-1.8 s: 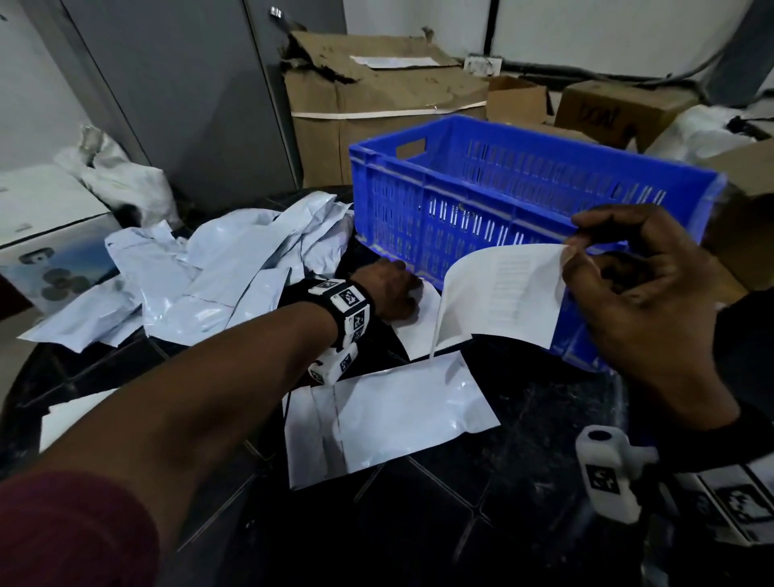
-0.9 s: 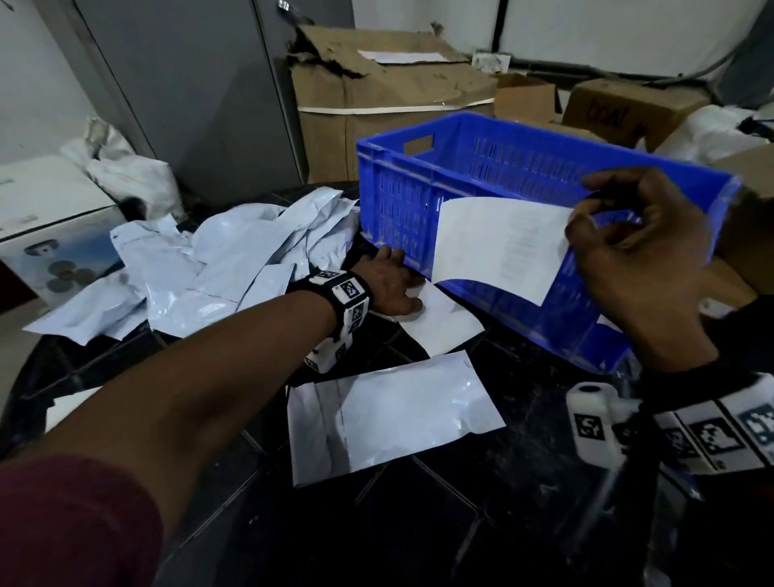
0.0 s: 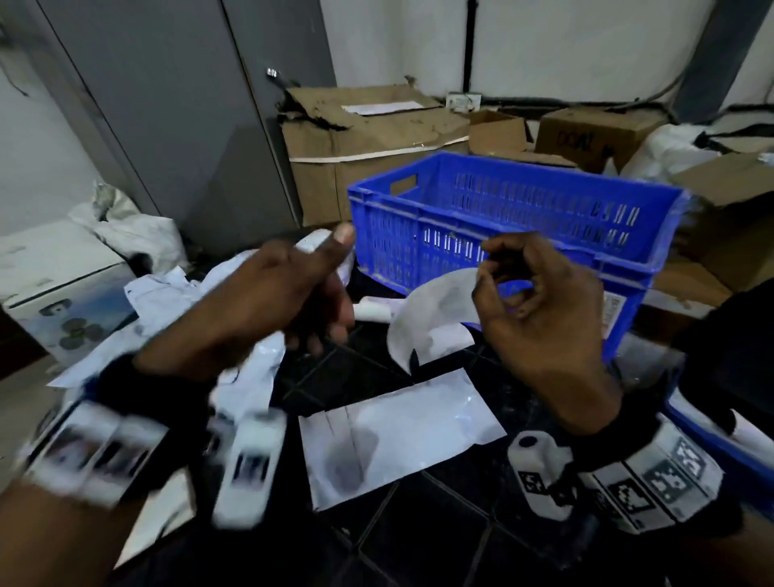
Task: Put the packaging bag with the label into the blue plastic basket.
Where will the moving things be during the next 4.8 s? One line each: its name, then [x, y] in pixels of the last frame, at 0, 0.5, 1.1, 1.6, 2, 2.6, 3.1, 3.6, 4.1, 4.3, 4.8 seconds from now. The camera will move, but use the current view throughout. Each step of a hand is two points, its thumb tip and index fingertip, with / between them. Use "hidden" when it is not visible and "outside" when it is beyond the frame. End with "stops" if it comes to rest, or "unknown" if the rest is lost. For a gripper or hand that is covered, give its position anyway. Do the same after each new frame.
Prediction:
white barcode label: [435, 309] [380, 366] [377, 365] [387, 402] [396, 411] [405, 408] [402, 402] [403, 403] stops
left hand: [354, 232]/[355, 324] [353, 335]/[367, 336] [359, 353]/[365, 326] [373, 385]/[381, 373] [382, 395]/[389, 384] [382, 389]/[390, 376] [379, 385]/[386, 374] [380, 386]/[387, 374] [384, 388]/[390, 375] [397, 414]/[394, 380] [395, 421]/[390, 378]
right hand: [488, 271]/[489, 247] [397, 444]/[371, 434] [432, 403]/[433, 366] [428, 428]/[431, 417] [434, 432]/[438, 422] [443, 443]/[449, 437] [450, 429]/[459, 427] [450, 425]/[459, 424] [451, 429]/[459, 427] [451, 435]/[459, 429] [448, 436]/[459, 430]

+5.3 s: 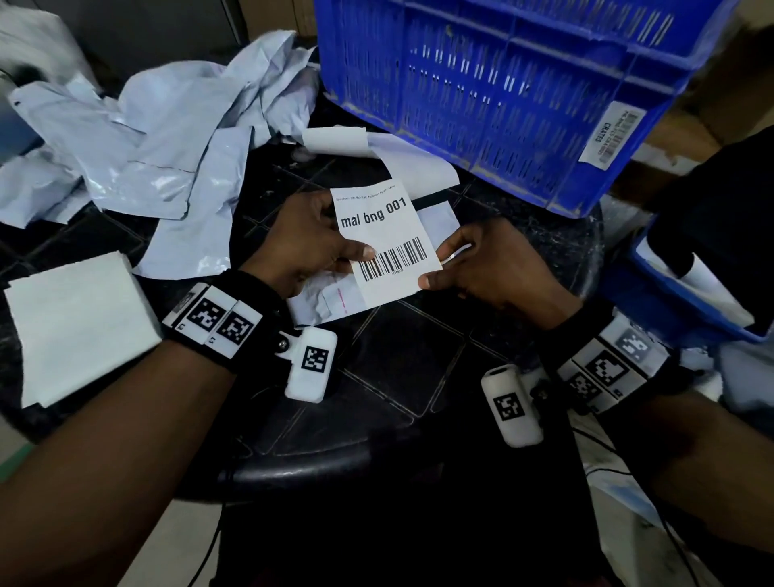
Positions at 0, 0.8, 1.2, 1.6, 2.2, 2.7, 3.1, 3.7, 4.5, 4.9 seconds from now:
white barcode label: [385, 242] [384, 243] [384, 244] [382, 244] [382, 241] [384, 243] [387, 236] [415, 240] [390, 244] [368, 275]
white plastic packaging bag: [373, 276] [373, 276] [373, 276] [373, 276] [373, 276] [382, 268] [387, 260] [414, 267] [407, 274] [382, 314]
left hand: [373, 257]/[369, 215] [371, 258]/[366, 217] [371, 259]/[370, 216] [370, 260]/[369, 217] [373, 260]/[371, 218] [374, 260]/[365, 219] [368, 252]/[333, 178] [386, 231]/[349, 160] [417, 258]/[384, 143] [379, 294]/[332, 136]
right hand: [417, 283]/[440, 266] [416, 287]/[445, 266] [427, 283]/[451, 266] [414, 264]/[452, 253] [400, 262]/[430, 212] [399, 250]/[410, 215] [421, 243]/[418, 227] [462, 230]/[436, 203] [419, 243]/[435, 208] [442, 218]/[446, 220]

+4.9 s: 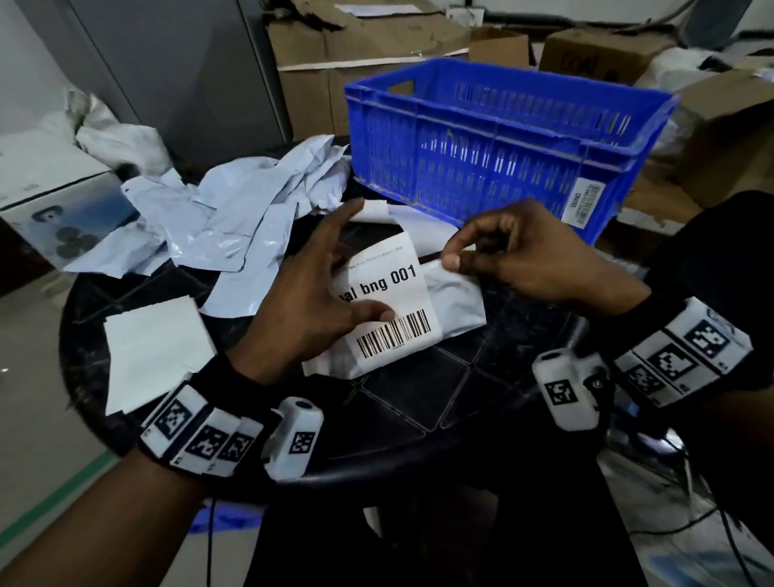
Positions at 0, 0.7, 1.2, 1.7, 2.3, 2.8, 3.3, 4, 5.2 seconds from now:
white barcode label: [387, 303] [377, 321] [393, 337] [398, 339] [396, 337] [403, 336] [408, 342] [401, 330] [415, 297]
white plastic packaging bag: [397, 321] [377, 336] [382, 351] [382, 351] [382, 351] [382, 351] [401, 353] [385, 346] [401, 320]
left hand: [396, 318]/[363, 204] [374, 299]/[310, 176] [427, 455]/[404, 340] [429, 465]/[408, 347] [392, 449]/[390, 325] [393, 381]/[353, 312] [383, 346]/[356, 299] [411, 309]/[403, 310] [382, 301]/[362, 328]
right hand: [442, 259]/[447, 261] [422, 333]/[408, 300] [404, 413]/[418, 312] [439, 427]/[454, 335] [418, 405]/[426, 320] [426, 372]/[434, 301] [445, 301]/[438, 278] [447, 269]/[431, 241] [458, 250]/[492, 192]

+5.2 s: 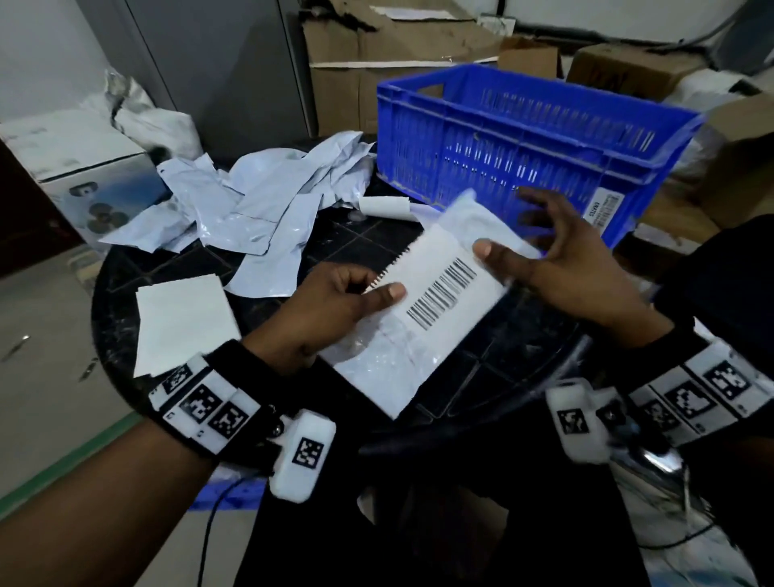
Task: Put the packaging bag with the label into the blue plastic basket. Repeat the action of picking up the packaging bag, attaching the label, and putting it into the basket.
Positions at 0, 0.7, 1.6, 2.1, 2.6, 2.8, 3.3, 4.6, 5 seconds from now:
white barcode label: [433, 288] [430, 294] [449, 139] outside [476, 141] [487, 149] [463, 136] hidden hidden
white plastic packaging bag: [423, 303] [439, 297] [453, 119] outside [480, 130] [487, 138] [462, 124] hidden hidden
white plastic packaging bag: [278, 249] [278, 249] [278, 249] hidden hidden hidden hidden [284, 260] [332, 197]
left hand: [402, 290]/[381, 314] [417, 262]/[415, 274] [422, 125]/[413, 113] outside [451, 108]/[453, 101] [452, 107]/[453, 98] [452, 108]/[451, 102] [226, 194]/[229, 194] [226, 170]/[221, 159]
right hand: [478, 246]/[514, 195] [441, 294]/[434, 278] [531, 108]/[559, 89] outside [507, 139]/[518, 138] [512, 137]/[514, 135] [474, 151]/[476, 146] [284, 238]/[313, 231] [369, 217]/[354, 191]

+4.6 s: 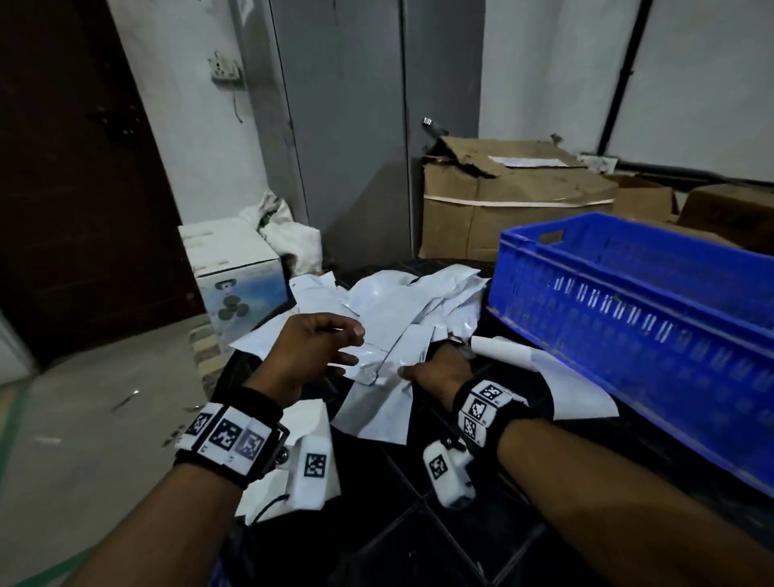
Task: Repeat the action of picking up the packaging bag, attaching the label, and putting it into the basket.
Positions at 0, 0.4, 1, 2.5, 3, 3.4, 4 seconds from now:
white plastic packaging bag: [387, 390] [462, 351] [506, 498] [555, 500] stops
folded strip of barcode labels: [290, 466] [290, 466] [290, 466] [333, 447] [328, 448] [359, 481] [346, 526]
white barcode label: hidden hidden hidden [366, 522] [360, 536] [414, 554] outside
left hand: [359, 335]/[361, 335] [374, 328]/[370, 314] outside/[498, 472] [275, 369]/[295, 351] [245, 373]/[267, 358] [263, 391]/[259, 383] [387, 550]/[356, 458]
right hand: [395, 372]/[422, 365] [502, 382]/[489, 352] [534, 533]/[531, 492] [340, 486]/[360, 412] [382, 510]/[372, 449] [412, 548]/[412, 451] [415, 556]/[394, 533]

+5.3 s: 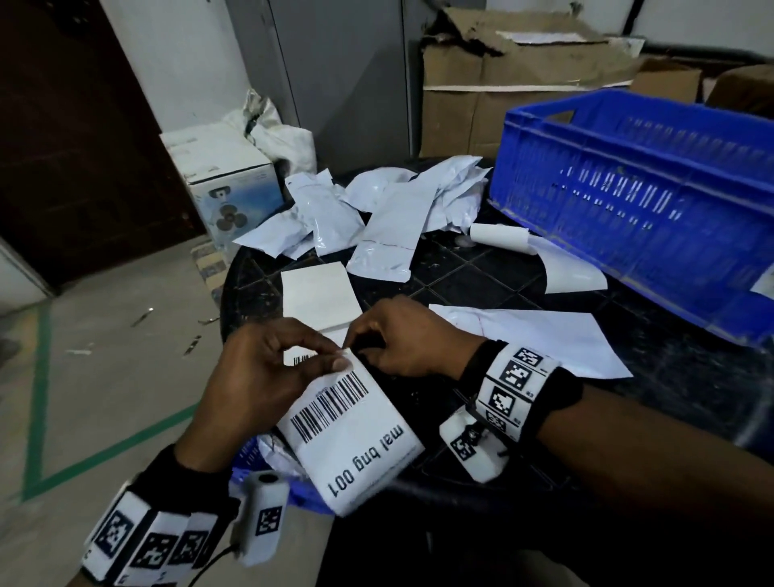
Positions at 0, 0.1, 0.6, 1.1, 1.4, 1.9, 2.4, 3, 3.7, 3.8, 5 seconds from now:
folded strip of barcode labels: [321, 317] [321, 316] [323, 390] [321, 391] [405, 299] stops
white barcode label: [348, 430] [357, 421] [259, 352] [147, 228] [330, 282] [538, 306] [559, 291] [555, 301] [556, 319] [566, 321] [557, 351]
left hand: [347, 364]/[340, 354] [343, 364]/[337, 354] [204, 254]/[194, 246] unknown
right hand: [365, 353]/[344, 348] [364, 354]/[350, 354] [375, 380]/[367, 361] [383, 396]/[374, 381] [400, 308]/[388, 326] [577, 290]/[559, 283] [614, 283]/[619, 265] [572, 277]/[535, 209] [561, 306]/[562, 303] [569, 309]/[571, 303] [557, 341]/[555, 332]

